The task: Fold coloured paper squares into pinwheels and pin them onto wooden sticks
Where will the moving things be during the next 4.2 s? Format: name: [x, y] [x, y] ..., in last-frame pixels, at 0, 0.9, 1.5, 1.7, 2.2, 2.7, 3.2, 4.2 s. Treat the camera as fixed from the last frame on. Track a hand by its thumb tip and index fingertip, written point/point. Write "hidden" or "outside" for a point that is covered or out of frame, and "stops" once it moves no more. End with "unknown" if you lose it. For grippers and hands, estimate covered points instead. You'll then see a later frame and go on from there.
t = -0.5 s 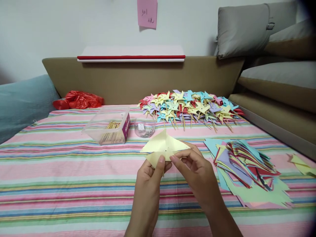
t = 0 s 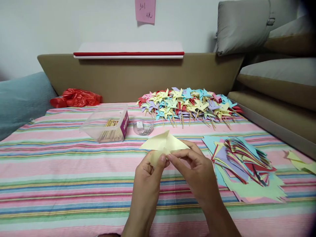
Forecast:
pale yellow paper pinwheel: [165, 146] [170, 157] [172, 149] [167, 149] [159, 149] [155, 145] [164, 146] [164, 147]
left hand: [166, 153]/[170, 151] [170, 159]/[165, 146] [172, 155]/[170, 155] [166, 153]/[168, 154] [157, 151]/[159, 152] [156, 150]/[155, 153] [164, 155]/[162, 155] [164, 153]/[164, 154]
right hand: [170, 155]/[170, 157] [176, 157]/[169, 152] [175, 148]/[169, 142] [169, 150]/[164, 143] [176, 151]/[176, 140] [164, 160]/[161, 162] [168, 155]/[169, 155] [168, 155]/[169, 157]

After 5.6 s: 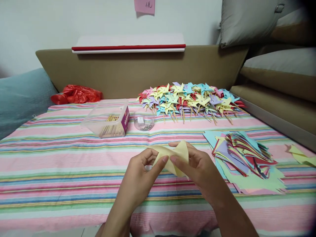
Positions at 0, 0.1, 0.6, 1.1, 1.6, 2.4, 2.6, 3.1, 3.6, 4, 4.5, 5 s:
pale yellow paper pinwheel: [172, 157] [172, 157] [179, 145] [177, 147] [172, 142] [157, 140] [158, 140] [166, 141] [168, 141] [167, 141] [169, 144] [173, 151]
left hand: [169, 157]/[168, 163] [169, 158]/[168, 165] [157, 147]/[157, 137] [162, 152]/[167, 144] [172, 147]/[171, 147] [156, 143]/[157, 144] [158, 143]/[158, 145] [168, 147]/[166, 150] [168, 147]/[166, 152] [168, 148]/[166, 156] [168, 148]/[166, 156] [172, 154]/[170, 162]
right hand: [172, 156]/[166, 154] [171, 158]/[166, 158] [179, 146]/[172, 142] [177, 148]/[169, 143] [172, 144]/[168, 139] [166, 152]/[162, 152] [169, 150]/[167, 152] [170, 149]/[171, 152] [169, 150]/[170, 152] [170, 149]/[170, 152] [175, 149]/[183, 138] [174, 154]/[170, 151]

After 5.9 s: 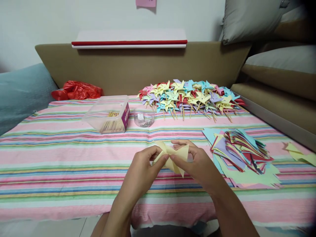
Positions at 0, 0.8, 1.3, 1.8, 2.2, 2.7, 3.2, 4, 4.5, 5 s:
pale yellow paper pinwheel: [173, 156] [163, 141] [160, 140] [160, 141] [161, 139] [163, 141] [165, 141] [163, 139] [164, 140] [140, 138]
left hand: [169, 153]/[166, 164] [162, 139]/[162, 143] [158, 139]/[160, 141] [159, 140]/[160, 145] [162, 141]/[162, 146] [165, 142]/[165, 144] [166, 143]/[167, 147] [165, 141]/[164, 144] [164, 140]/[165, 147] [135, 137]/[141, 144]
right hand: [171, 154]/[171, 156] [185, 136]/[178, 130] unknown

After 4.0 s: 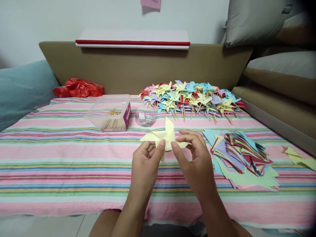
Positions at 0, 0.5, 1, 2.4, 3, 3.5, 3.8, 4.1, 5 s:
pale yellow paper pinwheel: [165, 138] [166, 139] [143, 137] [134, 133] [155, 132] [158, 133] [164, 139] [173, 141] [174, 142]
small metal pin: hidden hidden hidden hidden hidden [189, 150] [182, 147] [175, 149] [175, 149]
left hand: [167, 140]/[165, 143] [166, 139]/[166, 146] [138, 135]/[144, 143] [132, 131]/[137, 137] [154, 130]/[155, 135] [158, 134]/[158, 137] [165, 141]/[164, 145] [174, 144]/[172, 150] [176, 146]/[173, 152]
right hand: [174, 143]/[177, 141] [172, 149]/[171, 149] [154, 110]/[156, 114] unknown

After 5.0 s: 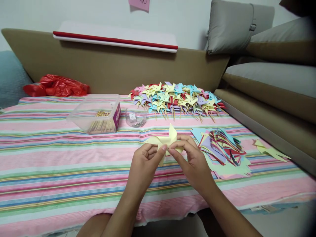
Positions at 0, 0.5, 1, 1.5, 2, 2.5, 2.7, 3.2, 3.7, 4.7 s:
pale yellow paper pinwheel: [166, 142] [166, 142] [167, 143] [170, 144] [171, 145] [171, 147] [171, 146] [171, 147] [169, 155] [172, 151]
left hand: [168, 145]/[165, 151] [169, 146]/[166, 152] [171, 148]/[171, 145] [169, 149]/[169, 147] [168, 149]/[170, 147] [166, 149]/[169, 147] [166, 149]/[169, 147] [165, 150]/[169, 148] [160, 155]/[169, 150] [165, 151]/[169, 150]
right hand: [171, 149]/[170, 150] [172, 148]/[170, 149] [172, 147]/[174, 145] [172, 146]/[173, 137] [171, 146]/[168, 144] [171, 147]/[170, 146] [172, 147]/[170, 146] [171, 147]/[170, 145] [177, 152]/[176, 151] [173, 153]/[174, 152]

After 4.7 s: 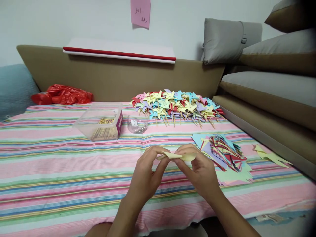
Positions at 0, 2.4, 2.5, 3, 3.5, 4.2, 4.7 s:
pale yellow paper pinwheel: [174, 157] [172, 130] [173, 129] [173, 131] [176, 130] [178, 134] [167, 140]
wooden stick: hidden [106, 100] [103, 87] [130, 128] [146, 130] [161, 136] [160, 134]
left hand: [168, 157]/[171, 156] [114, 106]/[109, 103] [108, 98]/[105, 99] [138, 131]/[138, 124] [146, 136]/[153, 141] [160, 144]/[166, 136] [158, 141]/[164, 140]
right hand: [176, 159]/[177, 158] [173, 128]/[171, 127] [174, 129]/[172, 126] [174, 131]/[171, 128] [176, 131]/[173, 129] [179, 132]/[176, 138] [168, 138]/[168, 134]

